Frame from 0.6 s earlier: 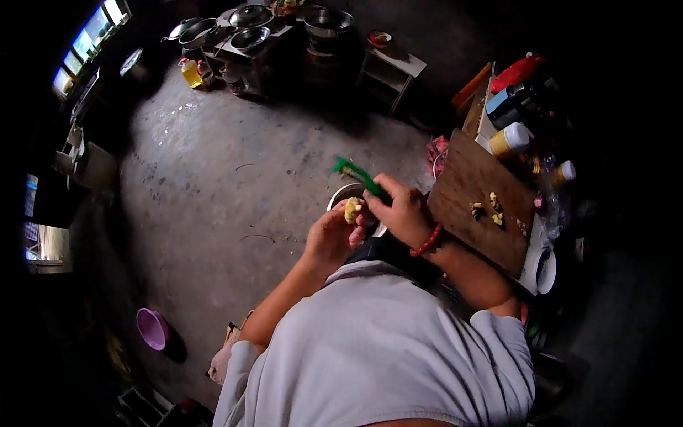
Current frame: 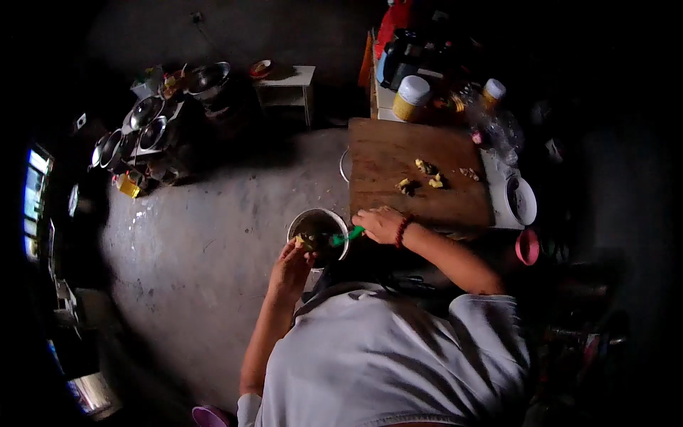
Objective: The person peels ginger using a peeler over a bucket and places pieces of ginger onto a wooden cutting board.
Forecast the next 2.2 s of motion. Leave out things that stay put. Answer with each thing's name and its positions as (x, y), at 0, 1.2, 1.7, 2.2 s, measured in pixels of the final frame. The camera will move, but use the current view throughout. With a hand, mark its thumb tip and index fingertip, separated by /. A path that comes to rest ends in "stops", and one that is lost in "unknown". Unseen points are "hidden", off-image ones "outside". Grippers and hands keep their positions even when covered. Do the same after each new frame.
green peeler: (347, 236) (421, 159) (368, 200) (315, 221)
peeled ginger piece: (303, 242) (387, 193) stops
elongated ginger piece: (425, 167) (421, 165) (366, 206) (317, 240)
left hand: (295, 244)/(300, 236) (370, 207)/(363, 195) (358, 209)/(364, 199) (314, 236)/(318, 230)
right hand: (365, 229)/(359, 223) (420, 169)/(426, 168) (374, 211)/(372, 198) (331, 228)/(333, 222)

